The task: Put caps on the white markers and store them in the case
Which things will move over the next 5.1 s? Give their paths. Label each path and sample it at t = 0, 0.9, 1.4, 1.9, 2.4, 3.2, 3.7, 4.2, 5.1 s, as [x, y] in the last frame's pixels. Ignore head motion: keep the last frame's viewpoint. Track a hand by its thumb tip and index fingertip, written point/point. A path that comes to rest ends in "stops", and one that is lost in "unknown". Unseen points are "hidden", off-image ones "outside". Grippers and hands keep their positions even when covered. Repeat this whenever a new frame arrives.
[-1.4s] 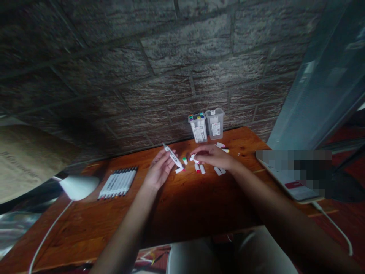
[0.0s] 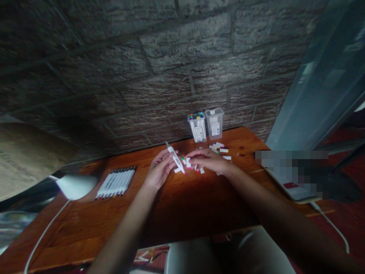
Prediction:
white cap with pink end: [188, 161] [185, 165] [187, 165] [186, 164] [185, 165] [185, 166] [197, 156] [202, 156] [226, 149]
right hand: [189, 163]/[183, 159] [186, 168]/[183, 164] [188, 167]/[183, 162] [188, 168]/[183, 162] [187, 169]/[183, 164] [186, 168]/[184, 163] [196, 156]/[194, 155] [202, 156]/[200, 155] [225, 143]/[224, 143]

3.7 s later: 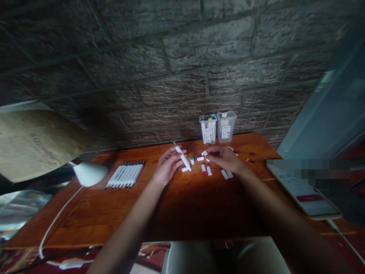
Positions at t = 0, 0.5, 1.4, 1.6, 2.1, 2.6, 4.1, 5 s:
white cap with pink end: [206, 158] [211, 157] [236, 154] hidden hidden hidden hidden hidden
white cap with dark red end: hidden hidden [235, 162] [235, 162] [234, 160] [228, 150] [224, 150] hidden
right hand: [206, 157]/[203, 155] [212, 158]/[209, 156] [235, 147]/[233, 147] [232, 148]/[231, 149] [236, 161]/[233, 161] [225, 156]/[221, 152] [221, 149]/[215, 149] [207, 150]/[203, 152]

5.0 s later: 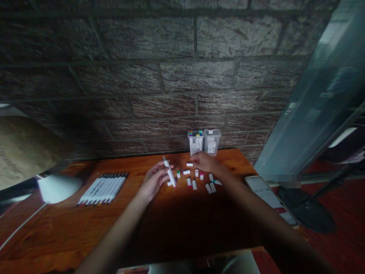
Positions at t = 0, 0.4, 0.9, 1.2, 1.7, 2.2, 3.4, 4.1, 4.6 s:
white cap with red end: [189, 164] [185, 158] [188, 175] [184, 179] [187, 175] [204, 170] [209, 170] hidden hidden
white cap with magenta end: hidden hidden hidden hidden hidden hidden [210, 155] [190, 171] [182, 184]
right hand: [194, 165]/[190, 166] [187, 163]/[183, 159] [187, 176]/[186, 171] [184, 181]/[181, 178] [190, 174]/[190, 171] [204, 172]/[203, 172] [208, 158]/[209, 153] [189, 177]/[188, 170] [183, 185]/[181, 185]

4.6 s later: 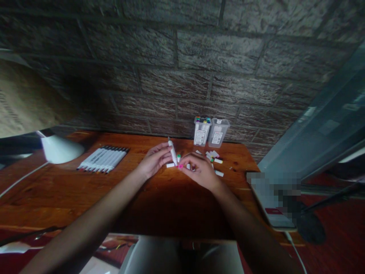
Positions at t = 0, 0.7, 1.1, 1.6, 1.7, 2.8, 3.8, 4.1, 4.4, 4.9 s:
white dual-tip marker: [173, 152] [174, 153] [171, 148] [169, 145] [170, 145] [175, 149] [198, 148] [203, 146] [199, 147] [201, 149]
white cap with magenta end: [181, 166] [188, 154] [194, 150] [191, 152] [188, 153] [186, 157] [203, 162] hidden hidden hidden
right hand: [181, 167]/[180, 166] [187, 159]/[187, 151] [190, 153]/[193, 150] [188, 155]/[189, 152] [187, 156]/[189, 152] [185, 157]/[183, 160] [199, 146]/[191, 146] [205, 142]/[192, 147] stops

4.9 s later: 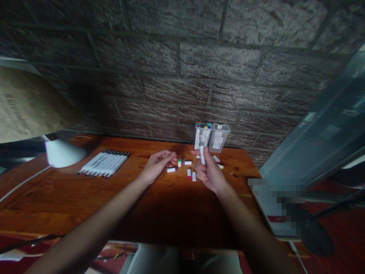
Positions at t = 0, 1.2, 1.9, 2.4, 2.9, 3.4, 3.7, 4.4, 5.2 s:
white dual-tip marker: [202, 156] [201, 157] [196, 157] [195, 159] [200, 165] [203, 168] [200, 173] [196, 174] [200, 175]
white cap with magenta end: hidden [193, 167] [185, 163] [183, 165] [185, 171] [189, 174] [189, 182] [191, 183] [193, 186]
left hand: [176, 155]/[176, 158] [184, 166]/[187, 170] [182, 167]/[184, 171] [183, 171]/[183, 168] [186, 178]/[185, 173] [189, 181]/[190, 178] [188, 189]/[190, 185] [192, 189]/[193, 188] [179, 163]/[179, 168]
right hand: [205, 150]/[192, 155] [204, 151]/[205, 150] [195, 156]/[196, 152] [196, 155]/[198, 167] unknown

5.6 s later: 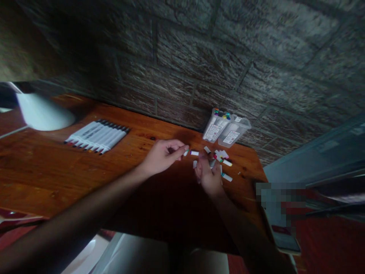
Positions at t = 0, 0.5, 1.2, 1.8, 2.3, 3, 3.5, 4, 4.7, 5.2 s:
white dual-tip marker: [210, 167] [210, 163] [209, 157] [208, 152] [201, 156] [197, 146] [200, 154] [198, 154] [196, 163] [199, 173]
white cap with magenta end: hidden hidden [199, 161] [197, 156] [190, 169] [187, 165] hidden hidden [183, 164] [186, 171]
white cap with magenta end: hidden hidden hidden hidden hidden [217, 159] [233, 146] [228, 148] [214, 163] [215, 176]
left hand: [189, 149]/[187, 154] [189, 148]/[187, 153] [197, 165]/[195, 169] [198, 166]/[200, 153] [195, 163]/[195, 162] [196, 158]/[193, 157] [197, 164]/[194, 157] [196, 164]/[194, 157] [193, 167]/[195, 164] [197, 175]/[200, 171]

